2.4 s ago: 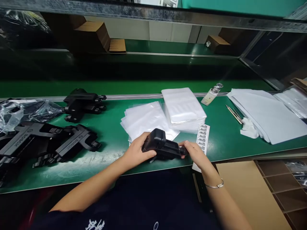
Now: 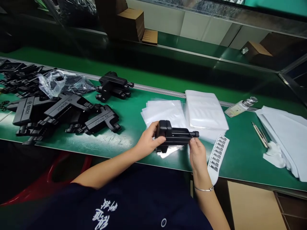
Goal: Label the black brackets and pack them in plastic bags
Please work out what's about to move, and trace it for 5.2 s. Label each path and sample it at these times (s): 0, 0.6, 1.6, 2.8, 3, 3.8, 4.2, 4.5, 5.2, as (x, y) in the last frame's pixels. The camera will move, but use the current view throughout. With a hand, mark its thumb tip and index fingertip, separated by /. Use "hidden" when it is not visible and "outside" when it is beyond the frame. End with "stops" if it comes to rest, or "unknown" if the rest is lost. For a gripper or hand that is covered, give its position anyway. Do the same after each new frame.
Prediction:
black plastic bracket: (173, 136) (170, 136) (173, 147) (181, 147) (175, 150) (174, 135) (176, 135) (176, 135) (172, 138)
small barcode label: hidden hidden hidden hidden hidden (213, 167) (219, 168) (219, 168) (207, 153)
left hand: (166, 138)/(163, 125) (161, 132)/(161, 123) (171, 129)/(176, 124) (167, 132)/(173, 139) (169, 129)/(176, 134) (178, 127)/(175, 118) (221, 169)/(219, 164) (218, 167)/(219, 165) (167, 130)/(172, 126)
right hand: (191, 138)/(188, 137) (187, 140)/(185, 138) (185, 140)/(175, 139) (203, 151)/(195, 150) (185, 163)/(192, 151) (218, 178)/(218, 173) (223, 179)/(223, 173) (222, 177)/(220, 175) (212, 154)/(210, 158)

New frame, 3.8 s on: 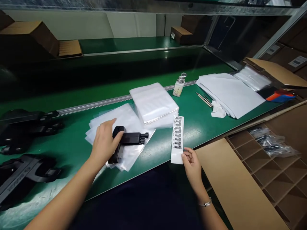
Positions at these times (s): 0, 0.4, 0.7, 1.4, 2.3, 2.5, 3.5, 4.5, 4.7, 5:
black plastic bracket: (125, 141) (125, 140) (125, 140) (126, 145) (125, 149) (125, 148) (129, 148) (154, 128) (153, 131) (149, 141)
small barcode label: (177, 147) (177, 146) (178, 145) (161, 140) (128, 147) (128, 147) hidden hidden hidden hidden
clear plastic bag: (122, 129) (122, 129) (122, 129) (122, 129) (122, 129) (122, 129) (122, 129) (122, 129) (123, 139) (123, 141)
left hand: (124, 132)/(121, 123) (177, 147)/(177, 143) (176, 146)/(177, 143) (116, 140)/(123, 132) (120, 147)/(126, 137) (119, 147)/(126, 138) (130, 149)/(131, 152) (122, 174)/(134, 168) (119, 166)/(120, 169) (116, 164)/(118, 170)
right hand: (182, 154)/(183, 149) (184, 153)/(183, 147) (182, 152)/(181, 151) (164, 138)/(165, 142) (131, 142)/(134, 145) (131, 142)/(134, 145) (139, 146)/(134, 136) (163, 137)/(158, 131) (163, 138)/(157, 133) unknown

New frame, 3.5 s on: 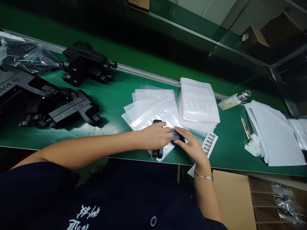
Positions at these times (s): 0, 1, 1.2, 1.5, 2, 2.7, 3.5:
black plastic bracket: (166, 137) (203, 135) (199, 136) (192, 144) (179, 160) (184, 148) (178, 161)
small barcode label: hidden hidden hidden hidden (188, 155) (186, 148) hidden
clear plastic bag: (151, 115) (151, 115) (154, 121) (154, 123) (157, 123) (157, 126) (179, 156)
left hand: (168, 139)/(165, 141) (148, 155)/(158, 155) (149, 146)/(147, 148) (150, 144)/(147, 149) (156, 143)/(155, 146) (165, 153)/(166, 155) (173, 161)/(182, 157)
right hand: (175, 140)/(173, 128) (211, 150)/(200, 138) (208, 150)/(197, 139) unknown

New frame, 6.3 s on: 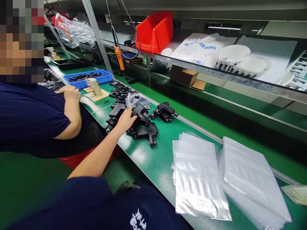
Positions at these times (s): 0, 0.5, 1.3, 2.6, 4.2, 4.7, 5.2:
black plastic bracket: (138, 114) (183, 167) (197, 182) (196, 192) (190, 156) (205, 185) (212, 208)
clear plastic bag: (199, 181) (199, 181) (199, 181) (199, 181) (198, 181) (193, 157) (193, 157)
left hand: (137, 116)/(135, 109) (188, 178)/(192, 169) (195, 171)/(193, 162) (187, 200)/(195, 178) (182, 137)/(185, 145) (202, 175)/(205, 160) (212, 189)/(220, 182)

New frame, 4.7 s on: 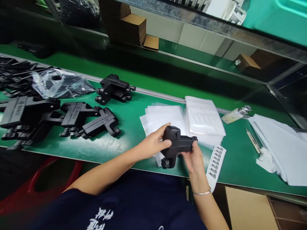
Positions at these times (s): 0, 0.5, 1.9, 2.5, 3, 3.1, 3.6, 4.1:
black plastic bracket: (177, 145) (184, 159) (174, 152) (175, 142) (175, 142) (175, 142) (175, 143) (176, 146)
white strip of barcode labels: (215, 166) (215, 166) (215, 166) (215, 170) (215, 165) (216, 168) (231, 164) (229, 158)
small barcode label: hidden hidden hidden (217, 175) (219, 175) (217, 172) (210, 159) (204, 147)
left hand: (171, 141)/(172, 125) (181, 147)/(187, 137) (180, 134)/(182, 136) (209, 169)/(208, 161) (220, 179)/(220, 175) (221, 181)/(220, 171) (181, 136)/(180, 127) (171, 144)/(172, 130)

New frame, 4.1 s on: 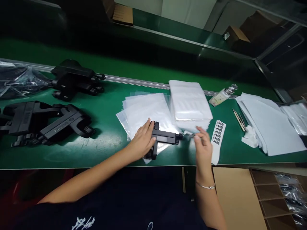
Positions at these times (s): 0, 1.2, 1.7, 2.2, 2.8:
black plastic bracket: (161, 137) (160, 142) (163, 142) (161, 145) (183, 136)
small barcode label: (189, 134) (163, 143) (165, 143) (162, 147) hidden
left hand: (154, 136)/(154, 122) (154, 144)/(159, 131) (159, 147)/(163, 146) (153, 137)/(160, 132) (156, 156)/(162, 152)
right hand: (196, 136)/(195, 135) (168, 140)/(169, 146) (174, 146)/(174, 133) (172, 151)/(171, 138) (196, 146)/(189, 139)

